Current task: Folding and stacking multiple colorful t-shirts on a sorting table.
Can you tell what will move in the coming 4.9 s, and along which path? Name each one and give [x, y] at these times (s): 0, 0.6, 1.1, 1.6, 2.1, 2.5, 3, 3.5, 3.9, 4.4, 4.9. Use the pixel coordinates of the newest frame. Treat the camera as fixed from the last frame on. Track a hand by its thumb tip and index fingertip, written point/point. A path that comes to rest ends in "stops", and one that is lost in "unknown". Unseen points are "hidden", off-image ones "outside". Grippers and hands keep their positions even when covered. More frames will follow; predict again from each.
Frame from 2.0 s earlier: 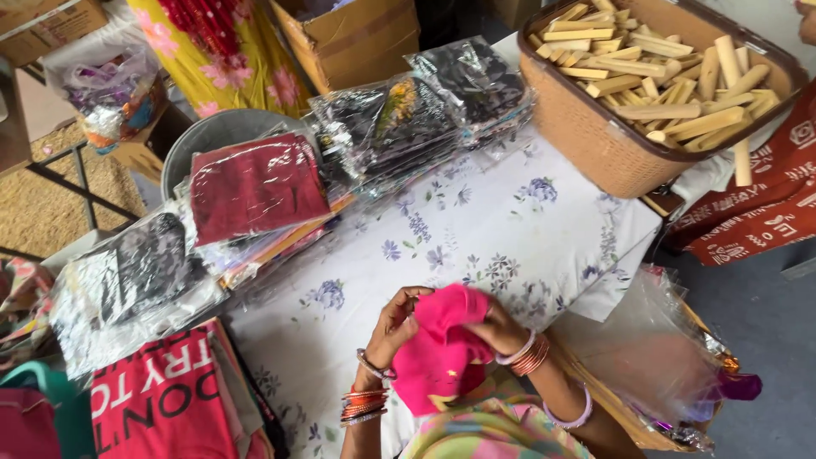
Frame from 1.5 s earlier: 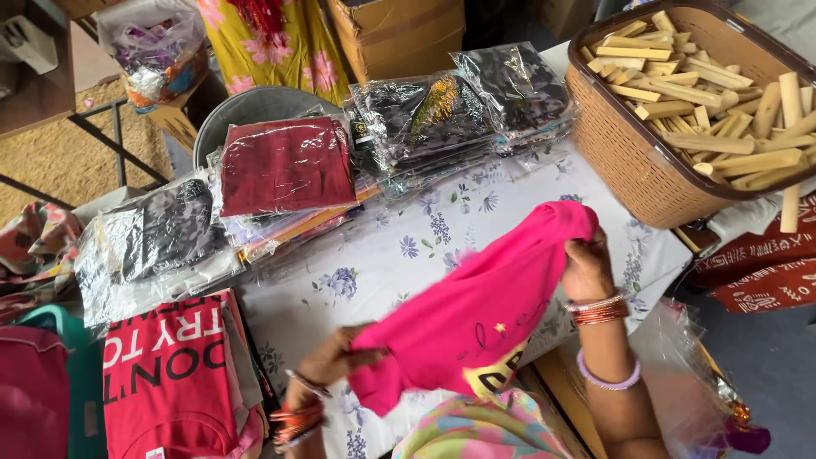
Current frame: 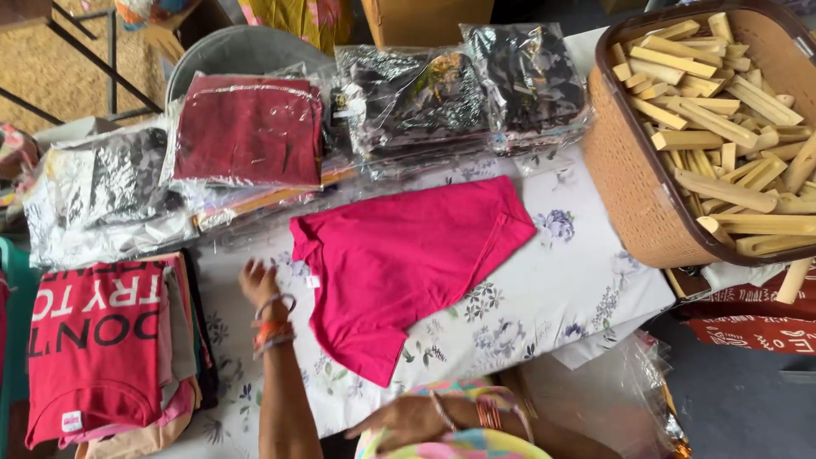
bright pink t-shirt: [402, 261] [387, 260] [403, 252] [417, 258] [419, 256] [421, 278] [428, 280] [425, 283] [434, 277] [430, 283] [421, 285]
left hand: [274, 264]/[252, 256] [354, 353]/[316, 344] [326, 355]/[316, 344] [331, 374]/[316, 362] [361, 374]/[320, 359] [360, 410]/[323, 382] [327, 363]/[308, 365] [310, 366]/[292, 365] [319, 273]/[306, 267] [304, 236]/[288, 246] [298, 235]/[297, 232]
right hand: [384, 447]/[354, 419] [500, 249]/[476, 227] [511, 238]/[501, 232] [550, 299]/[550, 294] [535, 283]/[531, 274] [564, 290]/[555, 285] [532, 304]/[533, 286] [543, 302]/[550, 279] [549, 258]/[558, 239] [487, 186]/[486, 177] [498, 175]/[505, 169]

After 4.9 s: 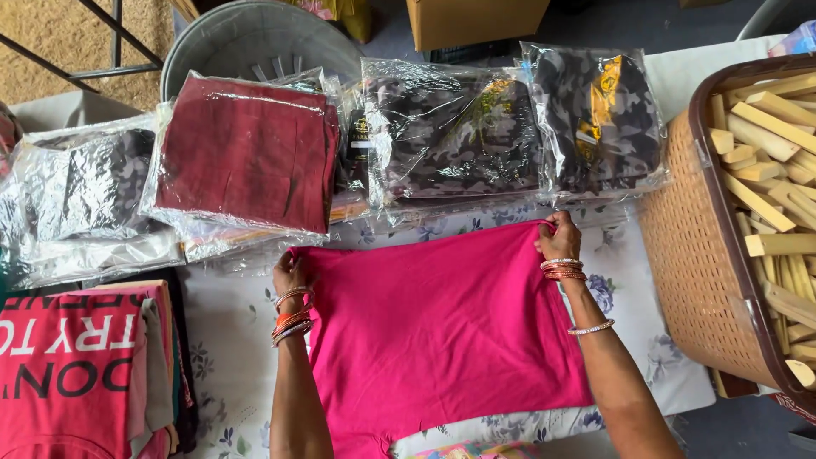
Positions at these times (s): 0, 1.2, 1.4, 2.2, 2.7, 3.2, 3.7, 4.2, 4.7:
bright pink t-shirt: [433, 334] [431, 327] [427, 318] [430, 322] [427, 331] [432, 339] stops
left hand: [302, 257]/[301, 250] [382, 331]/[363, 311] [365, 400]/[333, 389] [307, 423]/[298, 433] [321, 433]/[285, 438] [385, 354]/[360, 333] [382, 358]/[359, 337] stops
right hand: [541, 223]/[550, 217] [518, 316]/[528, 293] [573, 352]/[602, 338] [574, 379]/[582, 374] [582, 385]/[607, 378] [466, 343]/[475, 302] [530, 260]/[554, 233] [535, 242]/[546, 237] [537, 240]/[556, 225]

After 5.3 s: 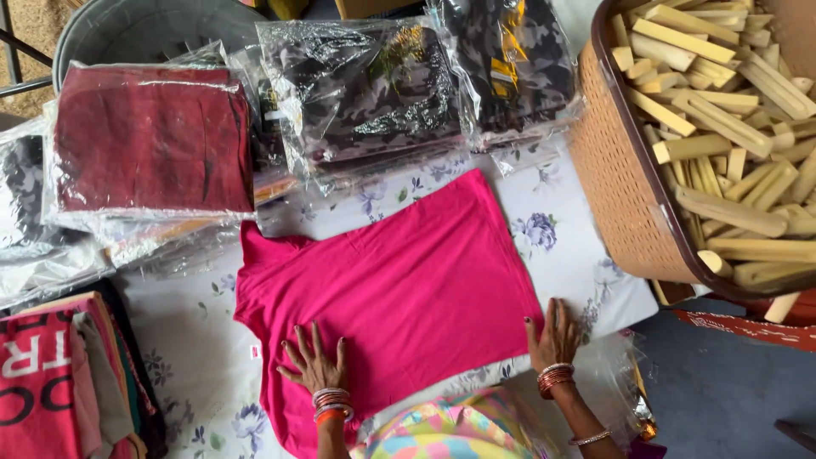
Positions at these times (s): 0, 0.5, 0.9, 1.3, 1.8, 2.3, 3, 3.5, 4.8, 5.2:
left hand: [342, 340]/[312, 321] [308, 409]/[301, 419] [279, 422]/[277, 421] [366, 348]/[343, 328] [342, 349]/[313, 336] stops
right hand: [529, 319]/[555, 296] [532, 322]/[545, 323] [542, 335]/[559, 324] [433, 339]/[434, 306] [502, 253]/[526, 226] [483, 242]/[485, 239] [486, 236]/[487, 235] [497, 227]/[503, 226] [500, 208]/[506, 205] [496, 204]/[503, 188]

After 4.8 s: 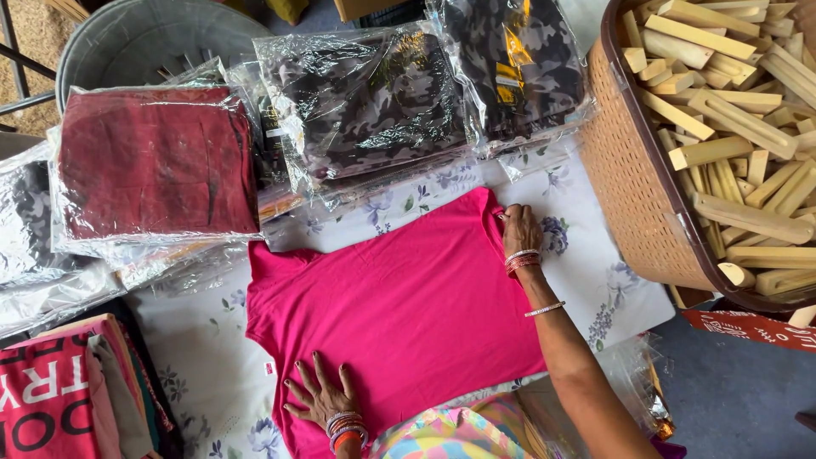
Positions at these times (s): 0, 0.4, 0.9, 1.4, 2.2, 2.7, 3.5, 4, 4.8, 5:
bright pink t-shirt: [393, 324] [393, 321] [396, 321] [402, 321] [409, 323] [409, 318] [401, 323] stops
left hand: [344, 365]/[311, 354] [344, 366]/[312, 352] [346, 366]/[315, 354] [349, 364]/[319, 352] [349, 365]/[320, 353] [344, 358]/[315, 347] [261, 299]/[258, 296] [324, 289]/[297, 279] [299, 280]/[281, 263] [301, 281]/[283, 261]
right hand: [504, 215]/[510, 212] [499, 211]/[506, 195] [502, 185]/[500, 178] [496, 194]/[500, 186] [477, 208]/[480, 179] [453, 287]/[457, 255] [506, 267]/[519, 239] [483, 270]/[503, 243] [470, 210]/[482, 178] [470, 212]/[482, 180]

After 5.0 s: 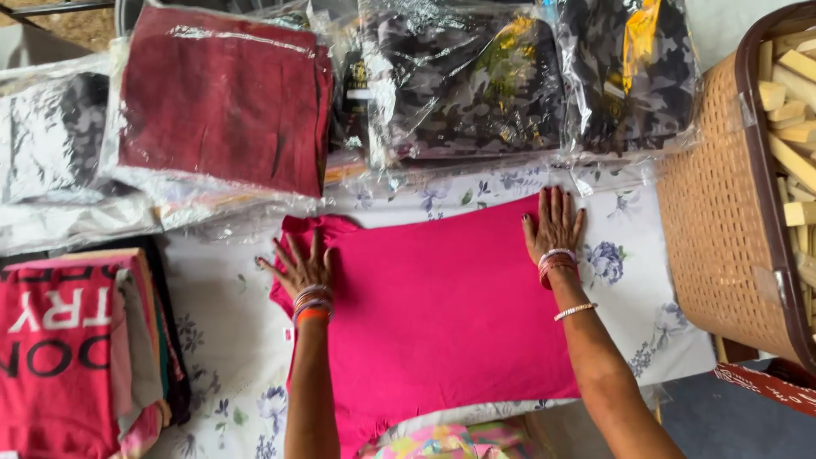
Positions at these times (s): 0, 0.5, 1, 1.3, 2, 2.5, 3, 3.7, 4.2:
left hand: [329, 251]/[314, 227] [376, 325]/[361, 300] [314, 343]/[292, 325] [427, 359]/[404, 330] [371, 373]/[342, 356] [329, 386]/[308, 364] [429, 344]/[413, 311] [366, 275]/[343, 255] [299, 259]/[273, 240]
right hand: [525, 216]/[546, 185] [448, 319]/[463, 287] [546, 311]/[575, 286] [434, 353]/[431, 323] [499, 360]/[525, 330] [548, 353]/[572, 322] [428, 350]/[426, 311] [486, 263]/[508, 230] [511, 217]/[539, 186]

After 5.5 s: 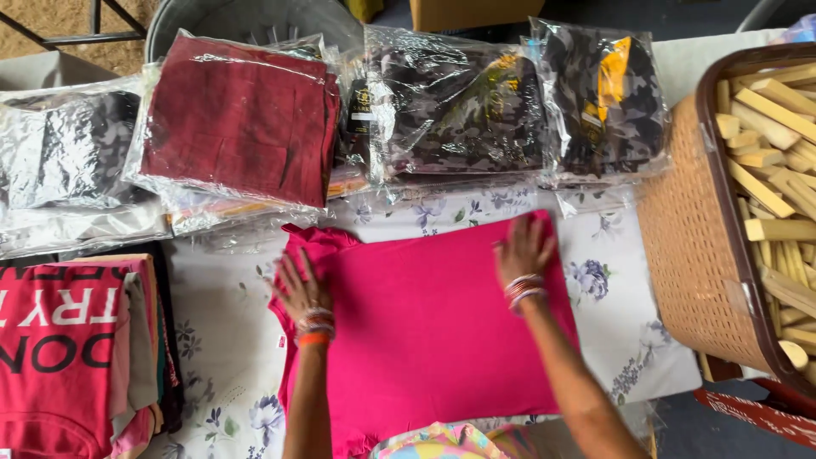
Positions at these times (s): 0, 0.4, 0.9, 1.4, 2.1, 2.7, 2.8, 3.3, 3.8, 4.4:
left hand: [326, 273]/[299, 247] [351, 350]/[328, 325] [320, 343]/[295, 323] [321, 387]/[291, 370] [276, 391]/[272, 401] [309, 391]/[287, 371] [345, 388]/[321, 363] [279, 402]/[255, 384] [322, 455]/outside [324, 458]/outside
right hand: [496, 244]/[517, 217] [474, 314]/[487, 284] [542, 307]/[573, 287] [493, 356]/[510, 323] [544, 353]/[572, 327] [536, 356]/[565, 333] [508, 360]/[536, 334] [536, 350]/[565, 326] [505, 403]/[517, 369] [487, 415]/[493, 379]

